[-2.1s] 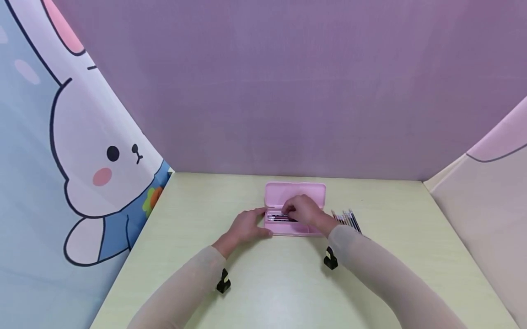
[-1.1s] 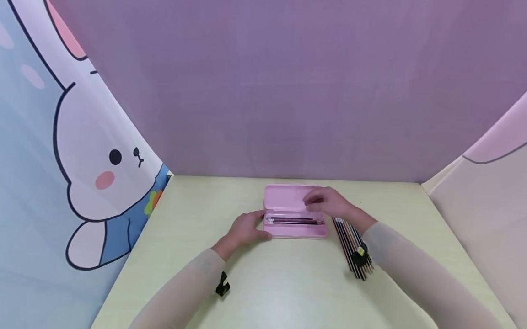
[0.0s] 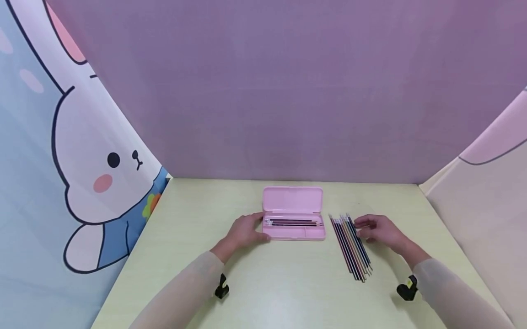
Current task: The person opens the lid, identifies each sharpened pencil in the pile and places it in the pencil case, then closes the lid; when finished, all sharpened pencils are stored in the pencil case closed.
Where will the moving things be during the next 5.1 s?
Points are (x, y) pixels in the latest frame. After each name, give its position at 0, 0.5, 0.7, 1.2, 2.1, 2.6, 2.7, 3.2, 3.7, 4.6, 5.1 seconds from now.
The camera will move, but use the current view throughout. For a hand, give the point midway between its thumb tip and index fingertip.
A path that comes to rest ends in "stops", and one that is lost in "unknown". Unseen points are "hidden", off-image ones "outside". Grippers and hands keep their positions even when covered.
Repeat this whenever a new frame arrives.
dark blue patterned pencil: (360, 241) (360, 241) (361, 242) (361, 240) (365, 235) (345, 214) (337, 212) (303, 209) (291, 211) (291, 216) (293, 218)
right hand: (355, 228) (355, 231) (355, 230) (355, 229) (355, 223) (336, 207) (329, 206) (299, 208) (286, 211) (287, 217) (294, 206)

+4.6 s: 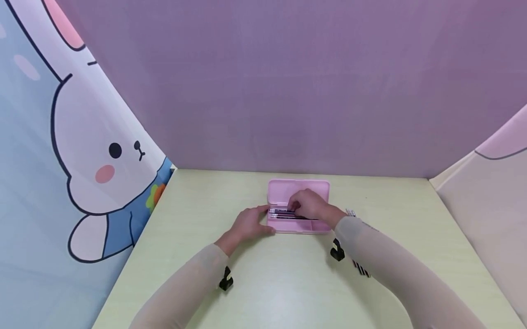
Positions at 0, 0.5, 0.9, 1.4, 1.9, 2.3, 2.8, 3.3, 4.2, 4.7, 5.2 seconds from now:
black pencil with white end: (364, 241) (364, 241) (364, 241) (364, 241) (364, 241) (364, 241) (364, 246) (366, 246) (369, 233) (341, 218) (306, 212)
right hand: (291, 212) (299, 201) (329, 195) (352, 212) (357, 226) (356, 229) (356, 229) (358, 229) (359, 218) (328, 207) (294, 206)

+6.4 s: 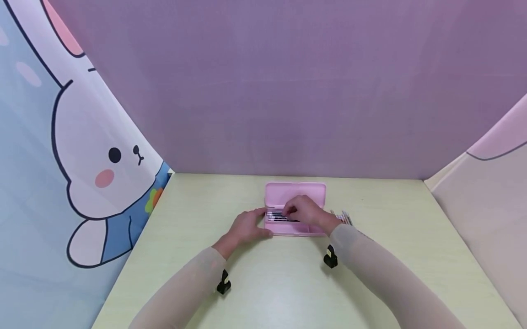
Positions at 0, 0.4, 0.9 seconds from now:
right hand: (284, 218) (288, 214) (320, 202)

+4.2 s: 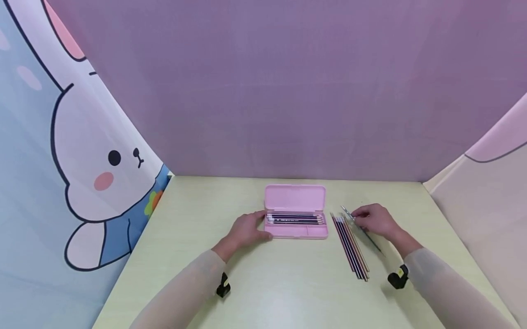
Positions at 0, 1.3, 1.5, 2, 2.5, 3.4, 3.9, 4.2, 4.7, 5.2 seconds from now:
light teal pencil: (362, 229) (292, 215) (291, 218) (292, 219) (294, 219) (294, 219) (294, 219) (294, 219) hidden hidden
right hand: (352, 218) (284, 216) (281, 219) (283, 220) (315, 203) (327, 200) (325, 203) (324, 211) (321, 224) (320, 225)

